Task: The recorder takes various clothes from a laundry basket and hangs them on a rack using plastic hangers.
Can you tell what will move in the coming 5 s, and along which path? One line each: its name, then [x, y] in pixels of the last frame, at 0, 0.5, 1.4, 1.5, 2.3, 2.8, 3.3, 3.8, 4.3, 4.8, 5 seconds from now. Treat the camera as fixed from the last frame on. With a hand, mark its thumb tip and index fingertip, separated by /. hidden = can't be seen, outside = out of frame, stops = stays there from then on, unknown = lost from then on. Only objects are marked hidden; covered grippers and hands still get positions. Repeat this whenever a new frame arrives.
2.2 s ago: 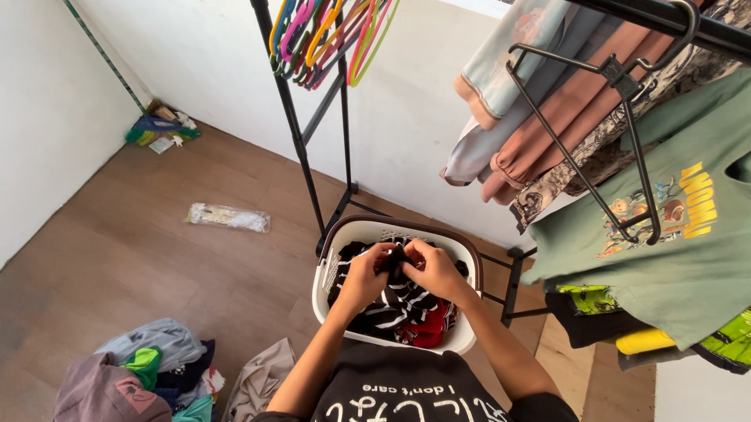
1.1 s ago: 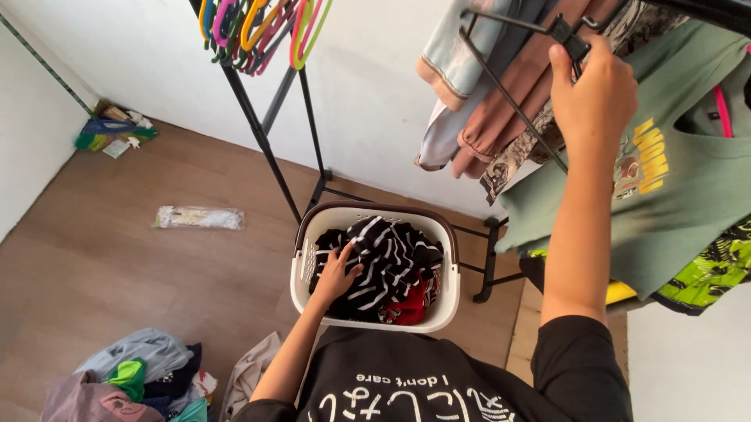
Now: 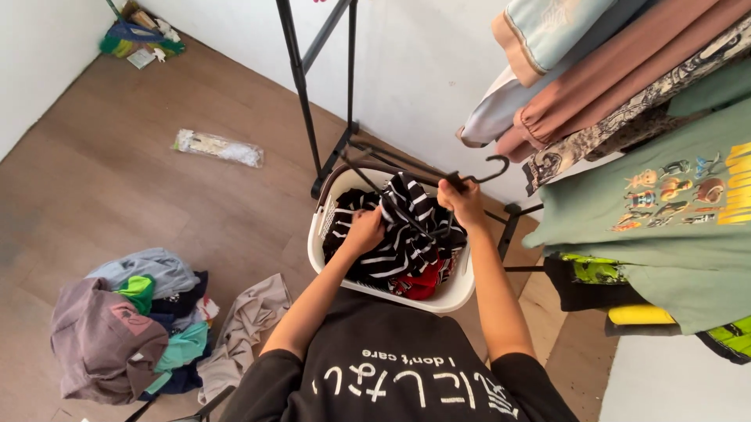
black plastic hanger: [420, 193] [392, 185] [422, 162] [413, 152] [468, 148] [476, 172] [454, 161] [414, 178] [394, 175] [402, 178] [404, 178]
left hand: [385, 224]/[383, 210] [387, 187]/[382, 176] [393, 171]/[390, 182] [401, 170]/[395, 176] [360, 216]/[369, 211] [345, 191]/[363, 163] [378, 206]/[390, 151] [350, 215]/[368, 164] [334, 168]/[340, 170] [319, 153]/[332, 155] [324, 153]/[332, 153]
right hand: [444, 182]/[454, 201] [396, 206]/[405, 191] [425, 198]/[433, 164] [415, 190]/[419, 177] [451, 184]/[452, 180] [503, 195]/[491, 198] [478, 177]/[468, 182] [457, 177]/[447, 181] [435, 173]/[432, 187] [442, 180]/[446, 197] [446, 187]/[452, 203]

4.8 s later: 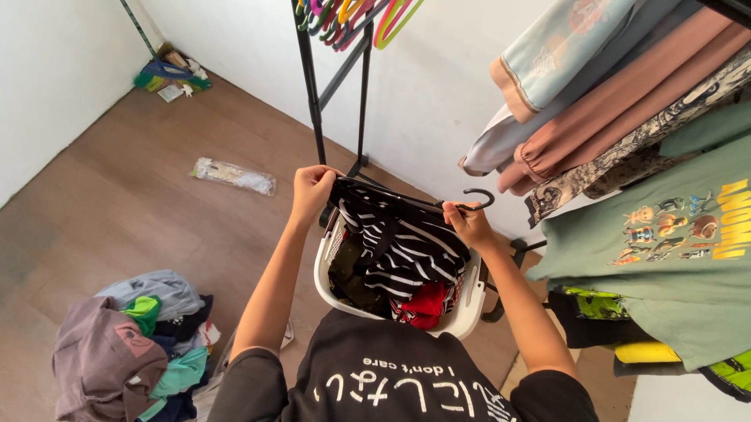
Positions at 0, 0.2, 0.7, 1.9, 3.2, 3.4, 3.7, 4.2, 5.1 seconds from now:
black plastic hanger: [408, 202] [411, 201] [410, 208] [467, 203] [501, 200] [511, 192] [470, 192] [412, 148] [385, 111]
black and white striped cardigan: [401, 240] [403, 240] [406, 247] [436, 244] [439, 232] [437, 229] [449, 234] [411, 213] [400, 182]
left hand: [332, 174]/[344, 176] [336, 173]/[343, 174] [341, 161]/[344, 161] [422, 255]/[420, 246] [327, 158]/[331, 171] [328, 175]/[324, 180] [404, 198]/[396, 170] [350, 157]/[342, 149] [309, 138]/[304, 132]
right hand: [446, 204]/[450, 222] [449, 211]/[455, 227] [444, 221]/[453, 227] [479, 195]/[477, 208] [530, 183]/[535, 191] [548, 175]/[540, 190] [492, 176]/[490, 188] [501, 177]/[520, 154] [538, 144]/[546, 118]

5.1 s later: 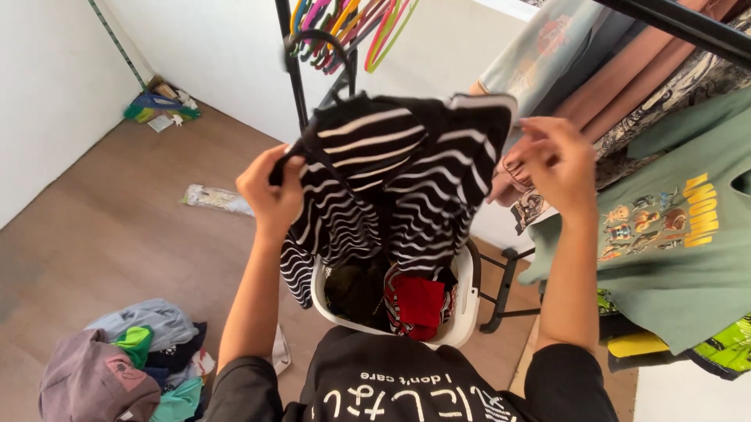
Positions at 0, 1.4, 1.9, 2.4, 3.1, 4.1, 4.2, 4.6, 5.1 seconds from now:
black plastic hanger: [370, 123] [398, 177] [386, 150] [354, 132] [379, 151] [402, 157] [404, 160] [426, 157] [419, 159]
black and white striped cardigan: [387, 190] [385, 220] [370, 207] [361, 196] [401, 210] [389, 219] [388, 216] [400, 218] [394, 220]
left hand: [299, 152]/[294, 147] [328, 182]/[329, 171] [320, 146]/[322, 135] [281, 135]/[276, 123] [308, 162]/[305, 149] [325, 161]/[323, 149] [327, 162]/[327, 152] [315, 151]/[318, 142] [318, 146]/[315, 149]
right hand: [514, 147]/[519, 123] [481, 147]/[478, 154] [483, 132]/[474, 136] [489, 157]/[481, 153] [496, 132]/[501, 130] [464, 164]/[486, 155] [466, 168]/[487, 164] [495, 168]/[512, 165] [510, 190]/[516, 180]

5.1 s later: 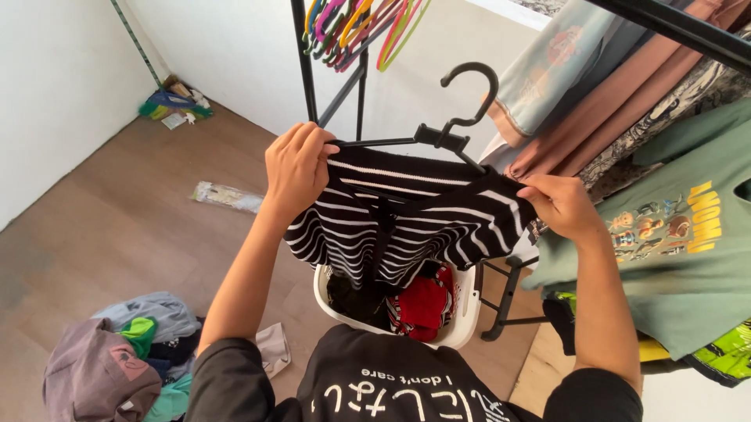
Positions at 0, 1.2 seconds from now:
black plastic hanger: [428, 158] [450, 163]
left hand: [330, 141]/[327, 144] [346, 118]/[351, 119]
right hand: [517, 192]/[523, 183] [493, 202]/[503, 196]

